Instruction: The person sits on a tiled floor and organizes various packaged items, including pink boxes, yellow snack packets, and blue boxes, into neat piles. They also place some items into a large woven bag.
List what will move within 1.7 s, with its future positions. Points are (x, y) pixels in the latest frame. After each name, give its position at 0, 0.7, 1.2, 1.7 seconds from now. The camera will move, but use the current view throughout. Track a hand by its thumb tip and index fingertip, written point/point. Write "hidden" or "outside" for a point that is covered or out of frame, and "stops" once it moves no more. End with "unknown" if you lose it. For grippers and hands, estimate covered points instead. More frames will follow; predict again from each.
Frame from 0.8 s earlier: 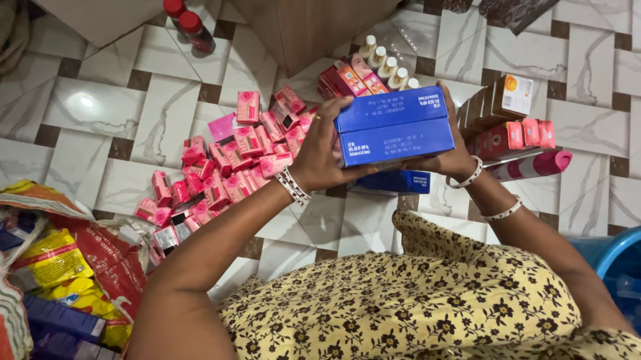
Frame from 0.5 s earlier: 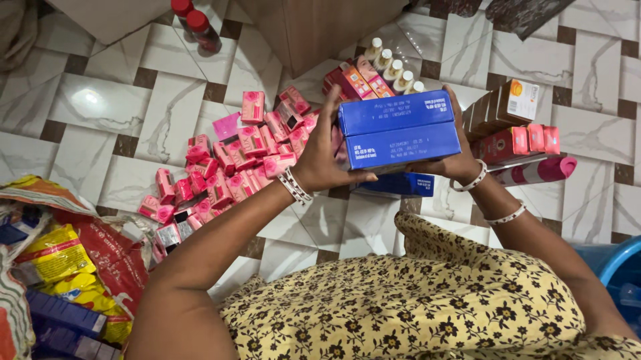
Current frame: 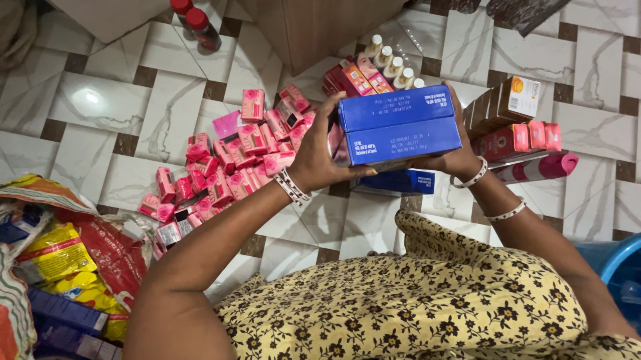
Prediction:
left hand: (371, 176)/(340, 93) (371, 171)/(337, 107) (370, 174)/(328, 105) (361, 174)/(334, 105)
right hand: (408, 170)/(446, 86) (405, 170)/(436, 90) (407, 168)/(402, 141) (397, 162)/(400, 127)

